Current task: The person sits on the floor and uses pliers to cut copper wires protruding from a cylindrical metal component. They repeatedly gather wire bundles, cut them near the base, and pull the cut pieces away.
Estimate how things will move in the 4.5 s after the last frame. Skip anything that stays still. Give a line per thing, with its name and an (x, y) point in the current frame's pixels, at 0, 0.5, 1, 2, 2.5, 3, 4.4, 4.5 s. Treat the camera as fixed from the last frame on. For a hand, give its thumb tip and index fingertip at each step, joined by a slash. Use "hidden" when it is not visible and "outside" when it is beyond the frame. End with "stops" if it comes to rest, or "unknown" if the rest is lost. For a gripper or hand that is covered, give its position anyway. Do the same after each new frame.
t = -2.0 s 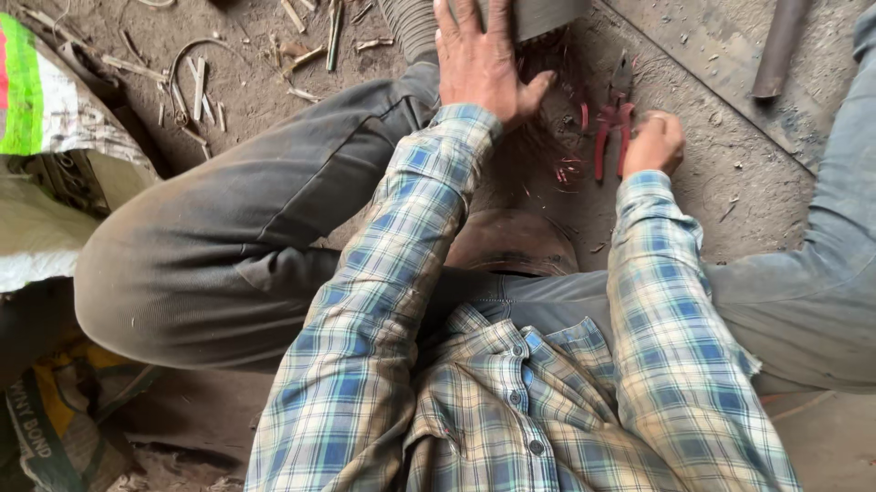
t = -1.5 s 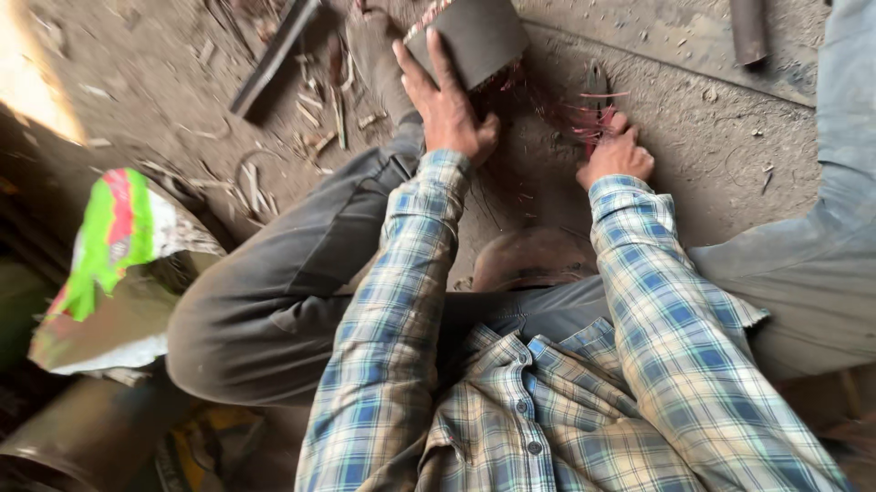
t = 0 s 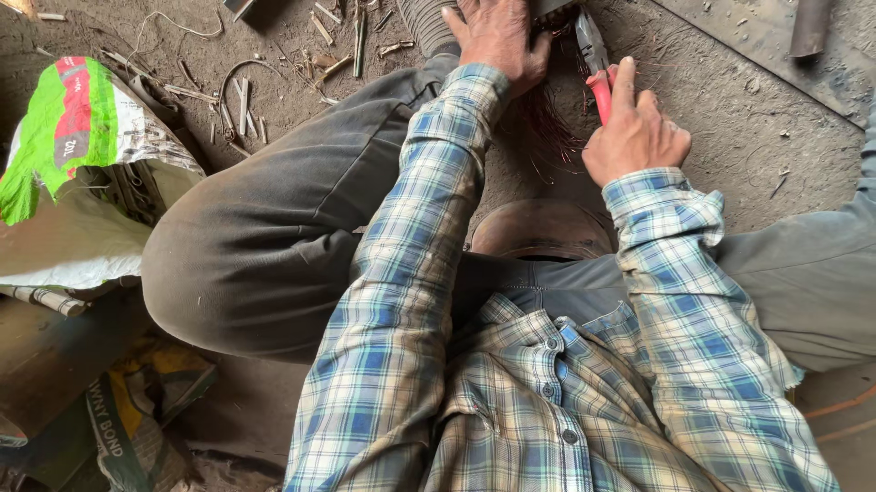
red-handled pliers: (598, 77) (599, 165) (637, 257) (605, 78) (605, 83) (603, 81) (694, 299) (675, 290)
cylindrical metal motor stator: (542, 5) outside outside outside outside (548, 6) outside outside
left hand: (549, 30)/outside outside outside (525, 3)/outside (519, 3)/outside (542, 8)/outside (544, 21)/(550, 26) (581, 58)/(601, 58)
right hand: (607, 130)/(635, 56) (591, 210)/(604, 164) (606, 272)/(617, 217) (608, 131)/(620, 74) (609, 137)/(620, 87) (609, 133)/(619, 82) (650, 302)/(653, 256) (636, 291)/(642, 243)

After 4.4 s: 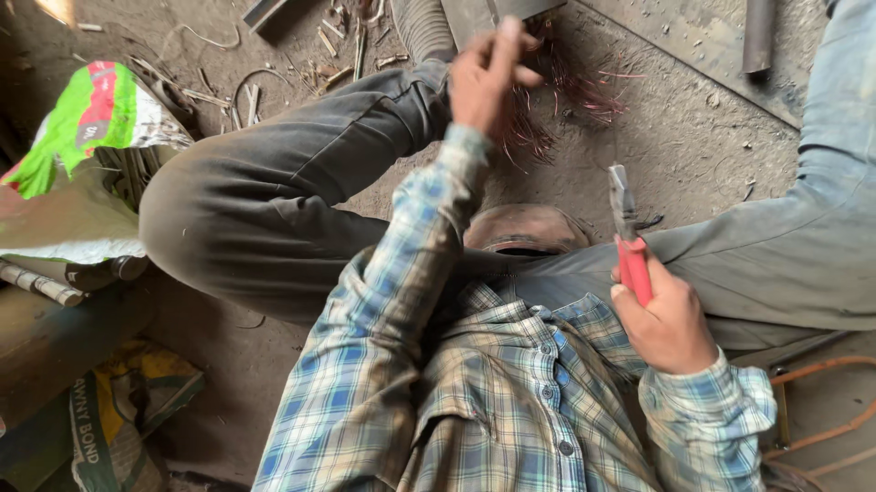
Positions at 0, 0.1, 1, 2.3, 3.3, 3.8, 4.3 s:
red-handled pliers: (628, 239) (609, 227) (567, 79) (608, 221) (574, 96) (567, 96) (576, 223)
bunch of cut copper wire strands: hidden hidden hidden hidden (477, 17) (484, 32) (552, 88)
left hand: (512, 25)/(521, 33) (544, 55)/(565, 59) outside/(492, 30) (531, 39)/(559, 60) (492, 8)/(510, 22) (505, 23)/(511, 56) (562, 74)/(574, 92)
right hand: (613, 281)/(617, 239) (601, 272)/(606, 228) (569, 133)/(570, 122) (602, 264)/(607, 228) (579, 148)/(573, 127) (573, 144)/(573, 130) (581, 263)/(582, 225)

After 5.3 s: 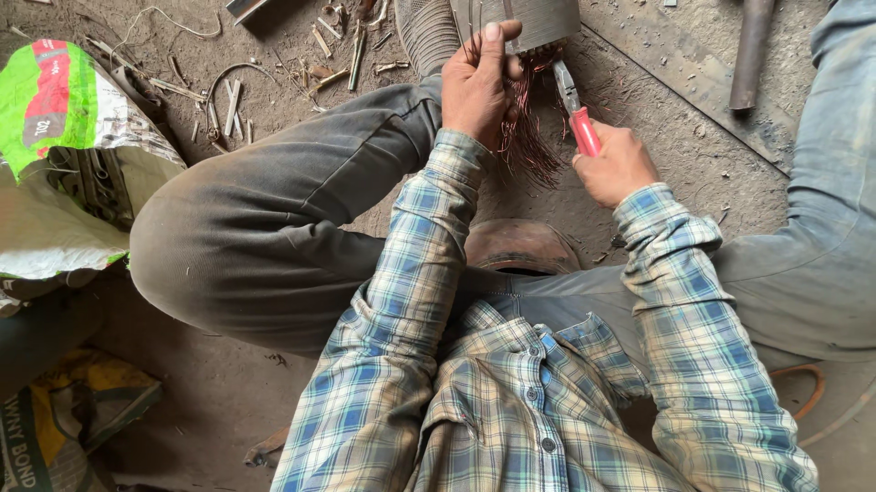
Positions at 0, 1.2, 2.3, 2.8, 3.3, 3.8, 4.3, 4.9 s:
red-handled pliers: (576, 113) (576, 119) (574, 114) (568, 115) (565, 116) (563, 149) (551, 253) (582, 123)
bunch of cut copper wire strands: (479, 41) (467, 36) (475, 31) (478, 31) (482, 30) (495, 57) (525, 102) (443, 48)
left hand: (493, 33)/(516, 31) (474, 18)/(498, 36) (489, 24)/(511, 41) (490, 26)/(513, 44) (494, 29)/(515, 48) (508, 59)/(513, 81) (543, 93)/(548, 122) (458, 20)/(457, 84)
right hand: (577, 155)/(580, 145) (576, 164)/(572, 149) (576, 158)/(576, 151) (570, 156)/(566, 146) (563, 152)/(560, 144) (556, 190)/(551, 178) (553, 292)/(552, 274) (583, 174)/(586, 161)

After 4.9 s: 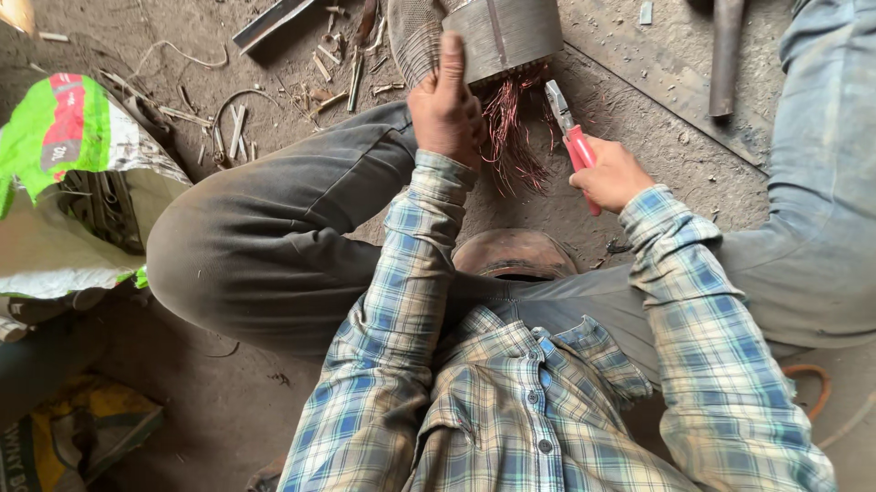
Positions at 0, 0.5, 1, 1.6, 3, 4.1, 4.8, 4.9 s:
red-handled pliers: (571, 133) (560, 127) (561, 125) (581, 214) (562, 126) (557, 239) (550, 207) (556, 206)
bunch of cut copper wire strands: (435, 66) (467, 71) (477, 73) (500, 109) (464, 68) (520, 114) (482, 92) (452, 83)
left hand: (449, 39)/(449, 98) (499, 47)/(493, 89) (510, 57)/(506, 92) (528, 107)/(516, 132) (478, 51)/(500, 73) (543, 117)/(544, 135) (467, 62)/(495, 95) (427, 56)/(471, 85)
right hand: (574, 180)/(576, 169) (562, 167)/(560, 154) (559, 166)/(559, 155) (577, 256)/(569, 240) (562, 168)/(561, 151) (557, 279)/(547, 253) (568, 255)/(560, 197) (575, 249)/(562, 201)

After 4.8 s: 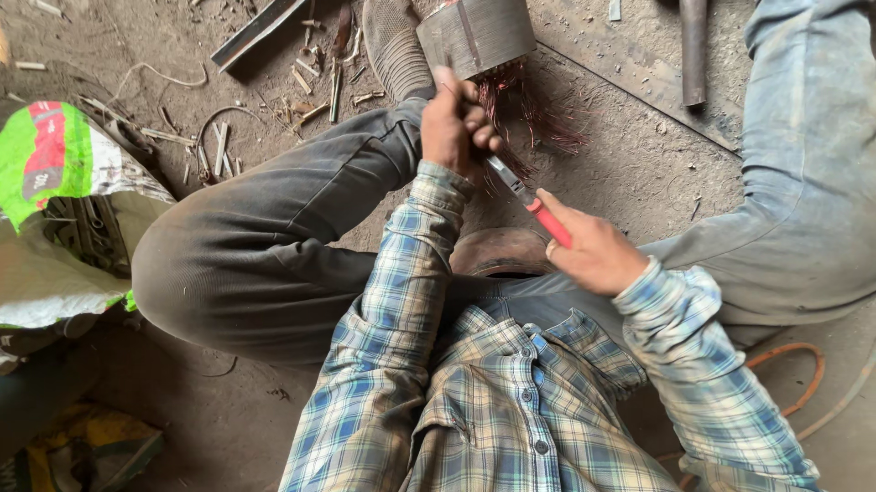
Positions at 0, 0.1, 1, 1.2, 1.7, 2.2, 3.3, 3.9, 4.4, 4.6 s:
red-handled pliers: (534, 204) (540, 203) (549, 119) (545, 115) (551, 154) (555, 217) (552, 137) (566, 208) (536, 211) (533, 200)
bunch of cut copper wire strands: (458, 96) (428, 88) (450, 70) (457, 69) (459, 91) (497, 119) (456, 82) (497, 127) (477, 109) (444, 100)
left hand: (441, 67)/(471, 98) (401, 63)/(447, 89) (462, 51)/(483, 80) (470, 51)/(485, 90) (476, 83)/(485, 103) (520, 113)/(524, 133) (477, 73)/(489, 98) (535, 130)/(517, 149) (494, 105)/(523, 101) (450, 73)/(477, 101)
right hand: (554, 250)/(543, 193) (561, 243)/(545, 197) (561, 163)/(547, 121) (553, 155)/(547, 109) (556, 189)/(550, 164) (560, 256)/(556, 211) (565, 182)/(555, 128) (574, 242)/(565, 213) (557, 248)/(544, 191) (564, 242)/(546, 182)

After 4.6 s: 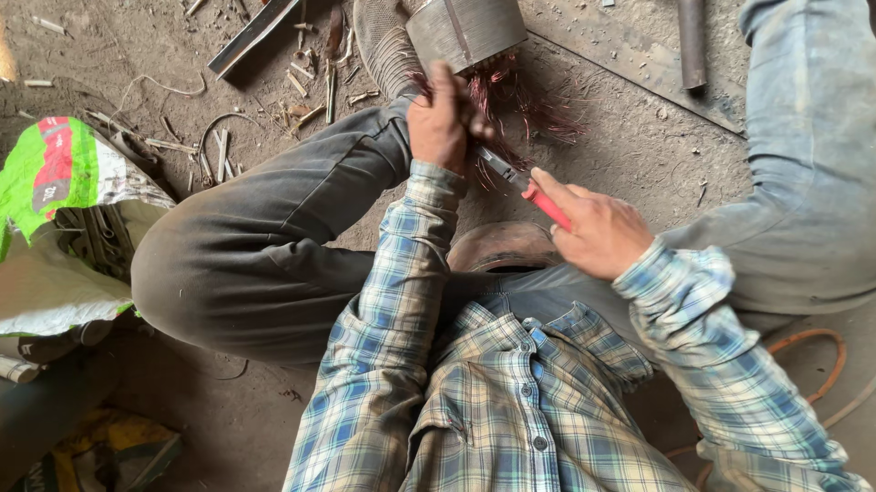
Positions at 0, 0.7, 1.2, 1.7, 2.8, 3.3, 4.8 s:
red-handled pliers: (530, 190) (625, 84) (603, 87) (603, 87) (605, 113) (579, 111) (534, 100)
bunch of cut copper wire strands: (435, 93) (403, 81) (436, 83) (415, 79) (405, 61) (425, 58) (466, 41)
cylindrical metal motor stator: (465, 30) (465, 30) (465, 30) (465, 30) (465, 30) (466, 55) (477, 36)
left hand: (439, 65)/(468, 92) (407, 50)/(422, 104) (462, 65)/(468, 85) (438, 62)/(454, 80) (419, 39)/(423, 90) (439, 41)/(430, 35) (465, 55)/(459, 16)
right hand: (563, 231)/(543, 172) (566, 90)/(577, 75) (554, 114)/(552, 119) (567, 101)/(569, 101) (578, 146)/(621, 120) (569, 151)/(565, 123) (548, 109)/(539, 122)

